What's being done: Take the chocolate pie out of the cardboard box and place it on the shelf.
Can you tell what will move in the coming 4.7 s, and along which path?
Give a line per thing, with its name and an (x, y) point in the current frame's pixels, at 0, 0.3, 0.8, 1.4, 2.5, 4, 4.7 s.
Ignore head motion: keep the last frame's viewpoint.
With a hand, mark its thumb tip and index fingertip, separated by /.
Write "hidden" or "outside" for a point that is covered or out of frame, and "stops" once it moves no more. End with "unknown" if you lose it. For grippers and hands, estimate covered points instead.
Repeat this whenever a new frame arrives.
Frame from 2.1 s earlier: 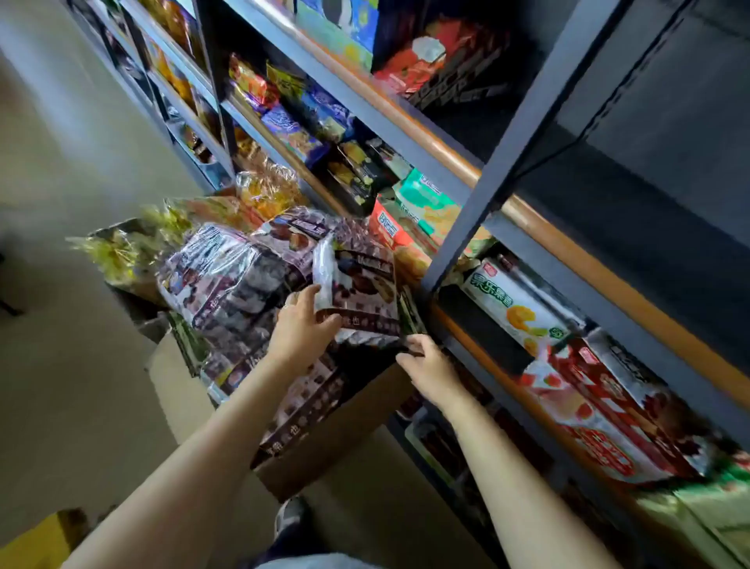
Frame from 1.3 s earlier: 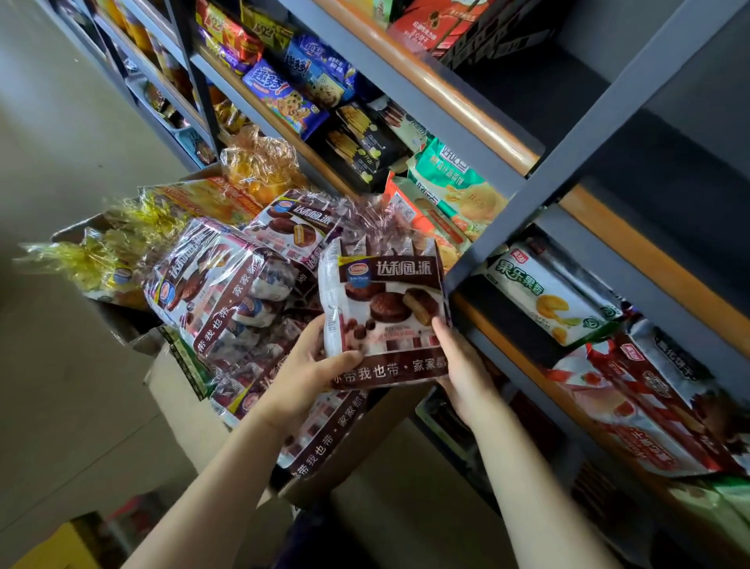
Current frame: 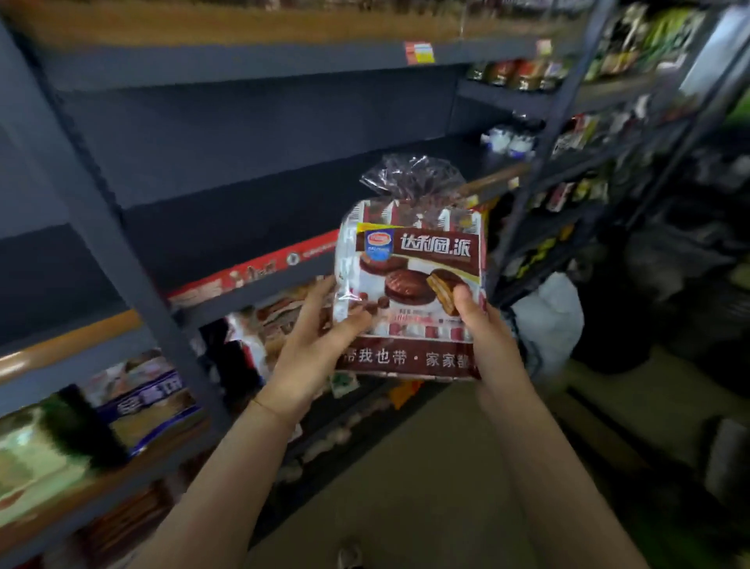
brown and white chocolate pie bag: (411, 291) (443, 186) (455, 123) (441, 113) (452, 114) hidden hidden
left hand: (377, 310)/(349, 274) (405, 198)/(386, 193) (444, 131)/(422, 127) (448, 127)/(423, 118) (454, 120)/(430, 122) outside unknown
right hand: (453, 290)/(451, 292) (479, 204)/(484, 211) (481, 134)/(486, 141) (455, 124)/(455, 119) (463, 119)/(461, 120) outside unknown

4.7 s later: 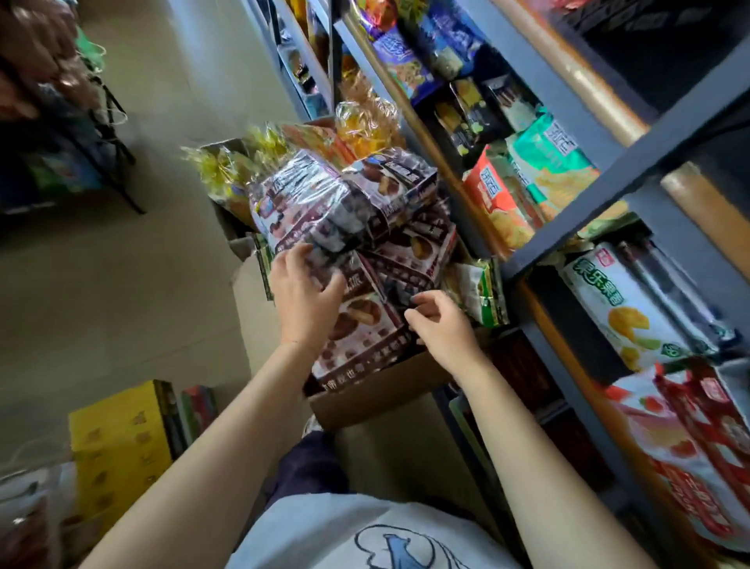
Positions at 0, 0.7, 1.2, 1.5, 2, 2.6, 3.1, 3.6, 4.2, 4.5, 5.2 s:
brown and white chocolate pie bag: (308, 208) (263, 127) (516, 253) hidden hidden hidden hidden hidden hidden hidden hidden
left hand: (338, 274)/(311, 250) (301, 199)/(258, 184) (475, 254)/(492, 247) outside unknown
right hand: (407, 308)/(411, 298) (340, 171)/(364, 160) (560, 349)/(590, 320) outside unknown

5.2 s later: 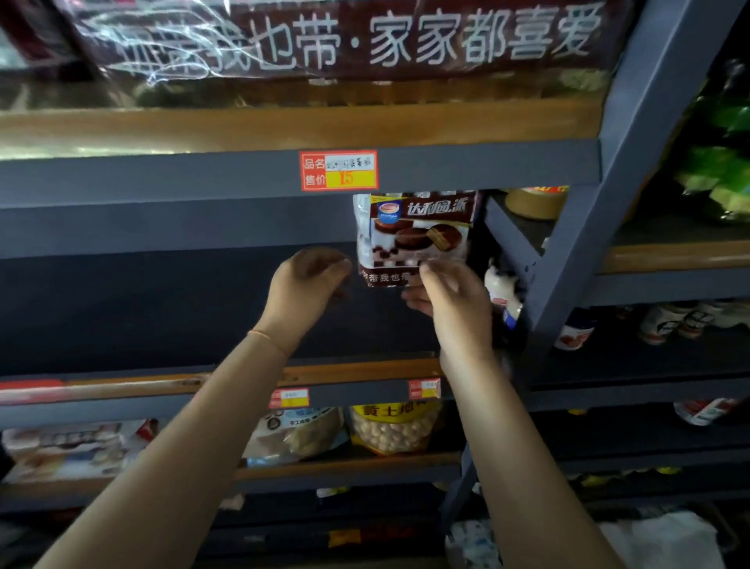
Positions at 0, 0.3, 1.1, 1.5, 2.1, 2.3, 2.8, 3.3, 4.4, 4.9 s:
brown and white chocolate pie bag: outside outside outside outside outside outside outside outside outside (90, 314)
left hand: (344, 264)/(347, 263) (274, 334)/(282, 340) outside outside outside outside outside outside outside (56, 322)/(77, 284)
right hand: (424, 268)/(422, 266) (339, 337)/(337, 337) outside outside outside outside outside outside outside (169, 365)/(209, 352)

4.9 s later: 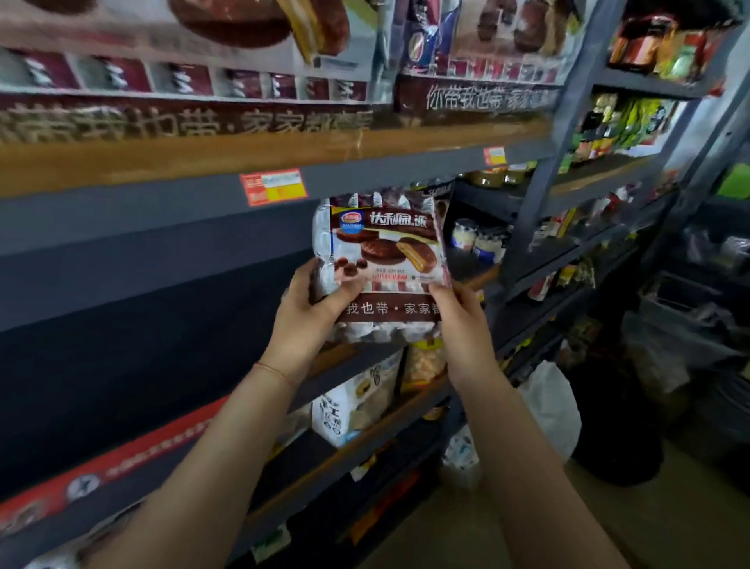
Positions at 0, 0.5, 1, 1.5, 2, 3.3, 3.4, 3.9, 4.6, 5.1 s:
brown and white chocolate pie bag: (382, 264) (433, 231) (433, 228) (432, 228) (444, 217) stops
left hand: (363, 276)/(338, 257) (439, 253)/(410, 230) (440, 235)/(410, 218) (440, 232)/(409, 218) (371, 317)/(377, 318) unknown
right hand: (430, 284)/(431, 277) (477, 231)/(477, 217) (463, 230)/(471, 219) (459, 230)/(477, 216) (400, 305)/(402, 302) unknown

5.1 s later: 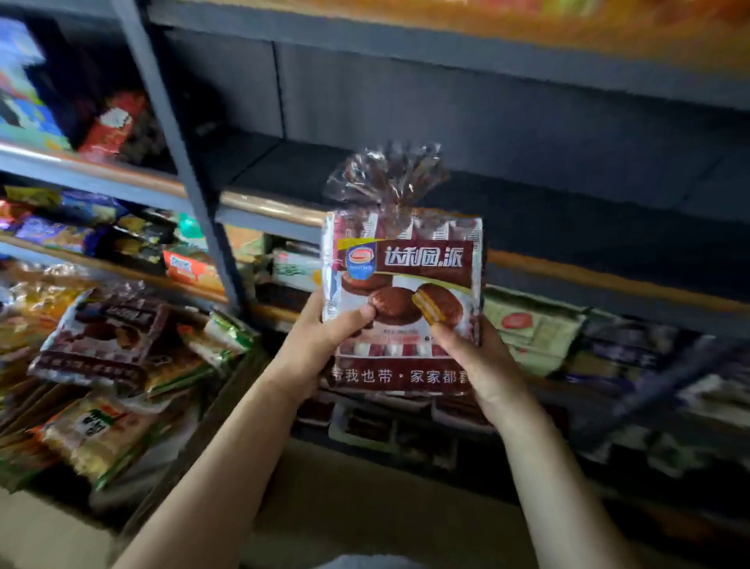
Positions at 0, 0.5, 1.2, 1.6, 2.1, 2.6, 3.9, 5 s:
brown and white chocolate pie bag: (401, 305) outside outside outside outside outside hidden hidden
left hand: (374, 314)/(366, 292) outside outside outside outside outside outside (152, 365)/(161, 360)
right hand: (428, 330)/(427, 304) outside outside outside outside outside outside (207, 339)/(209, 338)

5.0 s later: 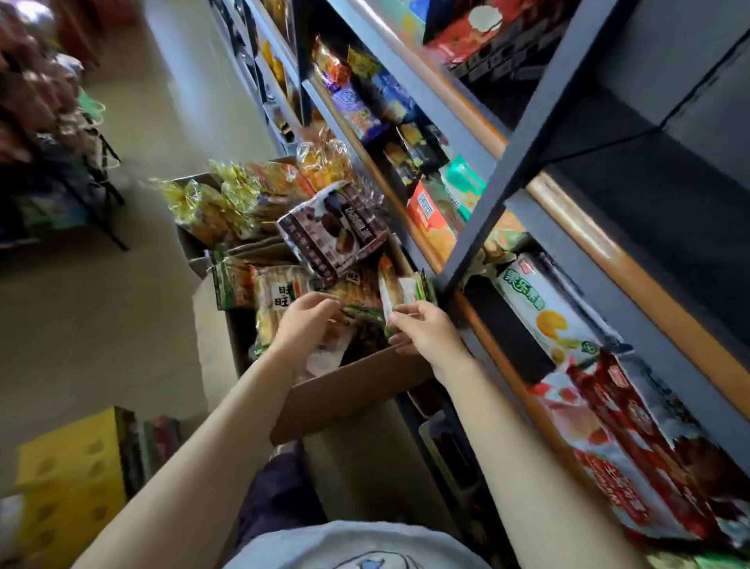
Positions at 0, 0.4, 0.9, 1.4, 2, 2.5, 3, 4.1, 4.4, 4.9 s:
brown and white chocolate pie bag: (333, 230) (310, 211) (301, 197) (391, 255) hidden hidden hidden hidden hidden hidden
left hand: (336, 304)/(344, 305) (285, 225)/(276, 210) (289, 216)/(287, 220) (383, 259)/(394, 263) unknown
right hand: (391, 314)/(393, 314) (334, 249)/(343, 259) (321, 209)/(350, 229) (413, 313)/(440, 288) unknown

